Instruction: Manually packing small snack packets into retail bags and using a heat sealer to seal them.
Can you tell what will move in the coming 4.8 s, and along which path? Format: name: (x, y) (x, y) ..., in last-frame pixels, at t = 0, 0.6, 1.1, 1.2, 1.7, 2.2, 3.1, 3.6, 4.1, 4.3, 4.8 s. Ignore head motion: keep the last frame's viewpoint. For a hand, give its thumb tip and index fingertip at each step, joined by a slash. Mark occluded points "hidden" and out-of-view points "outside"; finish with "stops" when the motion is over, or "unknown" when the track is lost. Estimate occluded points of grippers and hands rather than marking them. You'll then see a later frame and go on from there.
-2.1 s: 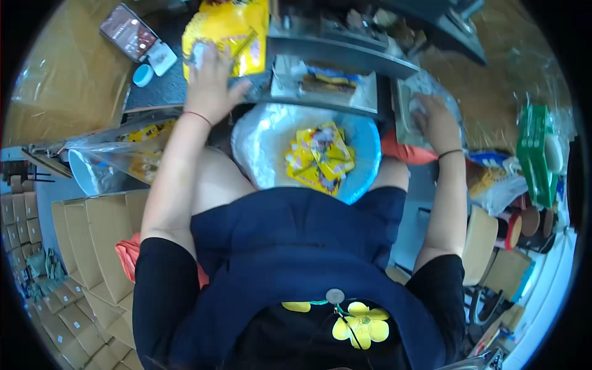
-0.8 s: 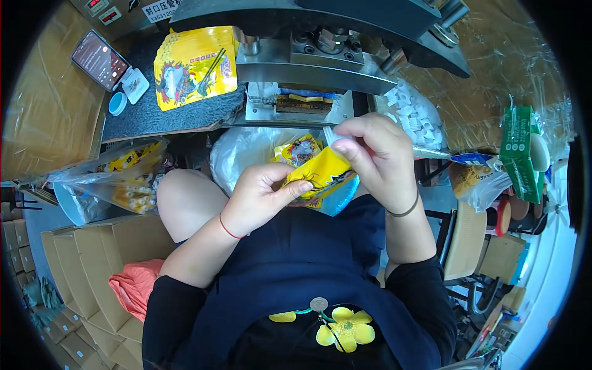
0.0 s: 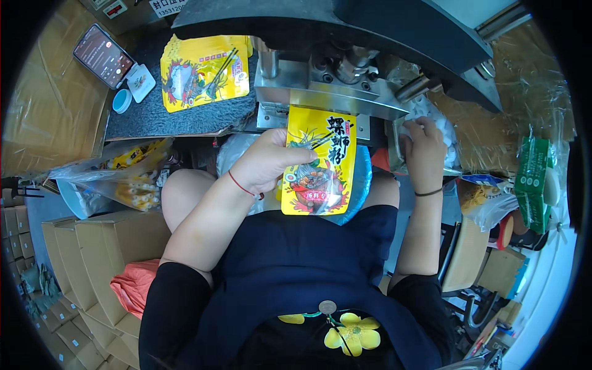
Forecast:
yellow printed pouch: (205, 79) (267, 153) (329, 187) (331, 191) (320, 160) (319, 161) hidden hidden hidden hidden hidden
yellow printed pouch: hidden (208, 81) (208, 81) (208, 81) (208, 81) (212, 77) (328, 195) (329, 190) (317, 158) (317, 158) hidden
yellow printed pouch: hidden hidden hidden hidden hidden hidden (207, 79) (207, 79) (210, 77) (224, 123) (326, 189)
white plastic spout: hidden (378, 161) (347, 156) (346, 156) hidden hidden hidden hidden hidden hidden hidden
white plastic spout: hidden hidden hidden hidden hidden hidden (362, 160) (343, 136) hidden hidden hidden
white plastic spout: hidden hidden hidden hidden hidden hidden hidden hidden hidden (430, 144) (342, 157)
left hand: (316, 154)/(323, 141) (250, 158)/(256, 151) (323, 198)/(317, 199) (325, 198)/(322, 200) (314, 163)/(323, 147) (217, 91)/(210, 62) (321, 201)/(320, 199) (323, 203)/(333, 187) (219, 95)/(207, 76) (218, 139)/(219, 118) (317, 196)/(319, 192)
right hand: (406, 136)/(407, 126) (396, 159)/(394, 151) (370, 154)/(363, 146) (362, 157)/(357, 151) (395, 289)/(393, 299) (415, 167)/(411, 150) (373, 158)/(367, 149) (412, 140)/(415, 124) (419, 139)/(417, 124) (428, 151)/(441, 136) (352, 157)/(351, 155)

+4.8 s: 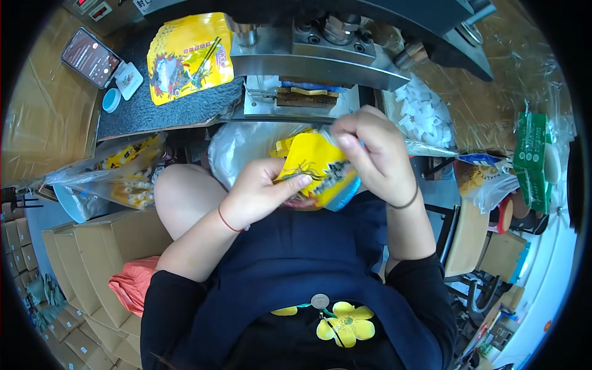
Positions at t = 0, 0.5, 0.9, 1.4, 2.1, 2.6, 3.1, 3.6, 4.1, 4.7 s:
yellow printed pouch: (316, 171) (308, 140) (306, 141) hidden hidden hidden hidden hidden hidden hidden
yellow printed pouch: (191, 68) (191, 68) (199, 81) (309, 158) (305, 140) (305, 140) hidden hidden hidden hidden
yellow printed pouch: hidden hidden hidden (190, 66) (190, 66) (250, 136) (325, 183) (327, 185) (307, 141) (307, 142)
yellow printed pouch: hidden hidden hidden hidden hidden (190, 67) (190, 67) (190, 67) (190, 67) (247, 134)
white plastic spout: hidden hidden (415, 113) (318, 119) hidden hidden hidden hidden hidden hidden
white plastic spout: hidden hidden hidden hidden hidden (357, 137) (347, 145) (354, 146) hidden hidden
left hand: (308, 179)/(311, 176) (306, 145)/(317, 128) (220, 110)/(215, 78) (291, 167)/(290, 167) (258, 108)/(252, 91) (248, 148)/(249, 147) (321, 178)/(330, 179) (326, 181)/(332, 178) (304, 130)/(310, 115) (238, 146)/(240, 142)
right hand: (341, 136)/(340, 134) (405, 121)/(409, 106) (413, 114)/(416, 104) (327, 123)/(326, 113) (398, 114)/(396, 99) (372, 137)/(367, 128) (354, 136)/(348, 133) (351, 145)/(349, 135) (399, 123)/(399, 110) (371, 146)/(374, 137)

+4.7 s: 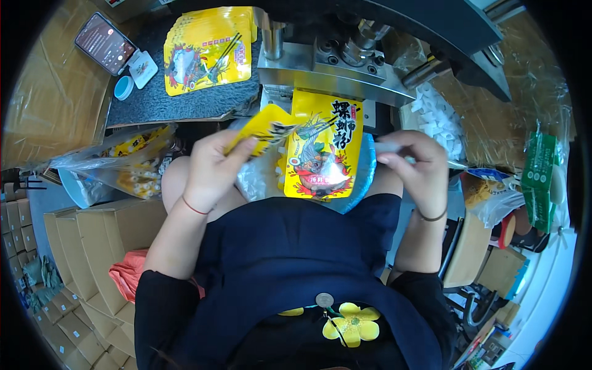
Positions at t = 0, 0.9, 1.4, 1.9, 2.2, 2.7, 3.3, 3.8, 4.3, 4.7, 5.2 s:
yellow printed pouch: (264, 132) (321, 145) (321, 145) hidden hidden hidden hidden hidden hidden hidden hidden
yellow printed pouch: (208, 61) (208, 61) (234, 103) (339, 185) (325, 149) (319, 143) hidden hidden hidden hidden hidden
yellow printed pouch: hidden hidden (210, 59) (210, 59) (210, 59) (227, 90) (332, 186) (322, 143) (322, 143) hidden hidden
yellow printed pouch: hidden hidden hidden hidden hidden (210, 56) (210, 56) (210, 56) (259, 123) (337, 181) (321, 145)
white plastic spout: hidden hidden hidden hidden (412, 139) (381, 146) hidden hidden hidden hidden hidden
white plastic spout: hidden hidden hidden hidden hidden hidden hidden (410, 125) (364, 142) hidden hidden
left hand: (253, 144)/(255, 140) (322, 137)/(330, 125) (217, 116)/(222, 107) (331, 184)/(336, 182) (323, 157)/(335, 142) (241, 112)/(242, 90) (331, 178)/(339, 177) (299, 120)/(286, 98) (247, 137)/(250, 131) (327, 181)/(335, 178) (309, 132)/(306, 111)
right hand: (385, 154)/(389, 145) (415, 125)/(417, 108) (437, 124)/(442, 118) (367, 143)/(360, 138) (399, 146)/(410, 137) (377, 154)/(374, 135) (354, 144)/(355, 139) (412, 131)/(412, 115) (372, 144)/(369, 133) (366, 141)/(363, 139) (418, 124)/(425, 116)

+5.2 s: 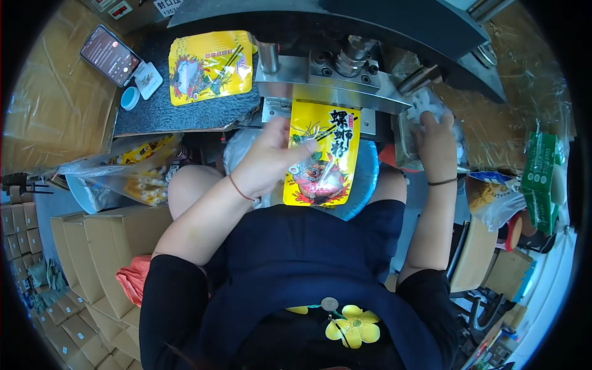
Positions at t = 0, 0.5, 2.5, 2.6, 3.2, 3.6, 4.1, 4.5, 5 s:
yellow printed pouch: (211, 72) (240, 118) (327, 149) (327, 149) hidden hidden hidden hidden hidden
yellow printed pouch: hidden (212, 72) (275, 144) (284, 150) (330, 168) (323, 149) hidden hidden hidden
yellow printed pouch: hidden hidden (212, 70) (212, 70) (212, 70) (212, 66) (296, 149) (334, 198) (322, 152)
white plastic spout: hidden hidden (342, 157) (339, 156) (339, 115) hidden hidden hidden hidden
white plastic spout: hidden hidden hidden hidden (423, 134) (415, 129) (344, 143) (363, 149) hidden
left hand: (309, 141)/(307, 120) (228, 133)/(234, 124) (248, 148)/(249, 140) (262, 157)/(261, 151) (327, 178)/(337, 164) (239, 86)/(226, 62) (285, 162)/(282, 161) (332, 199)/(342, 189) (252, 95)/(234, 71)
right hand: (419, 130)/(426, 121) (431, 129)/(439, 120) (363, 157)/(363, 152) (357, 154)/(357, 149) (415, 134)/(419, 120) (413, 135)/(416, 121) (352, 144)/(351, 133) (378, 139)/(372, 128) (414, 136)/(414, 120)

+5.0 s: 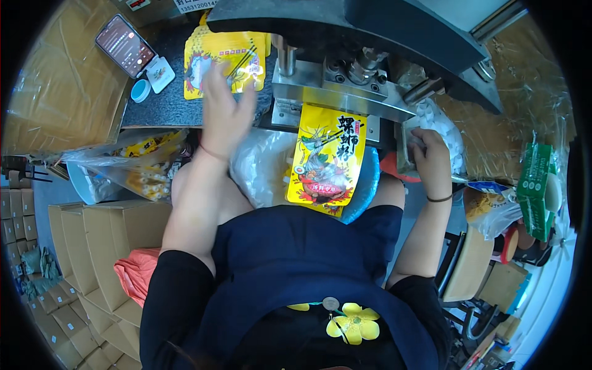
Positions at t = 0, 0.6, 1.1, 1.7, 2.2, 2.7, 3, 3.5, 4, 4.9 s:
yellow printed pouch: (225, 67) (318, 162) (330, 159) (325, 158) hidden hidden hidden hidden hidden hidden
yellow printed pouch: hidden (229, 67) (229, 67) (231, 121) (331, 190) (345, 198) (331, 157) (344, 152) hidden hidden
white plastic spout: hidden hidden hidden (423, 142) (360, 153) (373, 152) hidden hidden hidden hidden
left hand: (262, 97)/(247, 73) (303, 174)/(300, 174) (327, 162)/(338, 151) (234, 134)/(235, 114) (331, 189)/(332, 186) (345, 200)/(351, 192) (332, 157)/(343, 145) (142, 45)/(117, 39) (149, 57)/(129, 51) (170, 94)/(154, 82)
right hand: (415, 145)/(415, 131) (351, 147)/(353, 139) (418, 133)/(421, 115) (420, 145)/(428, 130) (363, 144)/(363, 142) (385, 143)/(384, 135) (417, 140)/(412, 124) (419, 139)/(416, 127) stops

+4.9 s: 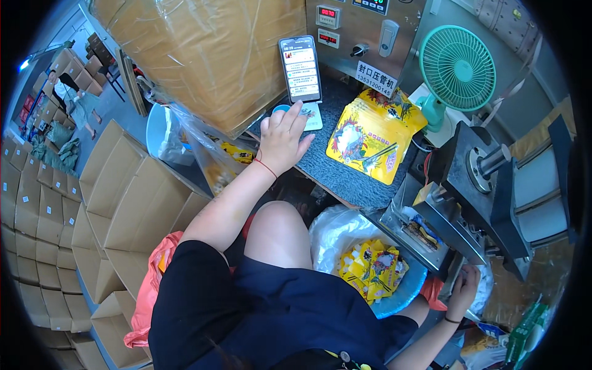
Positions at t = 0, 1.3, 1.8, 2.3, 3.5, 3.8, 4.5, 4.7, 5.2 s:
yellow printed pouch: (366, 146) (362, 146) (374, 195) (410, 278) (394, 261) (396, 263) hidden hidden hidden
yellow printed pouch: hidden hidden (367, 152) (367, 152) (367, 152) (366, 158) (400, 286) (395, 300) (401, 263)
left hand: (310, 139)/(304, 119) (379, 168)/(376, 138) (360, 209)/(361, 201) (399, 293)/(393, 281) (400, 270)/(408, 265) (374, 191)/(376, 161) (390, 286)/(388, 286) (388, 302)/(390, 302) (396, 222)/(392, 200)
right hand: (463, 278)/(465, 269) (462, 274)/(466, 260) (468, 269)/(481, 260) (460, 290)/(457, 286) (457, 279)/(463, 265) (459, 279)/(465, 270) (437, 273)/(435, 269) (444, 276)/(442, 271) (460, 276)/(466, 266)

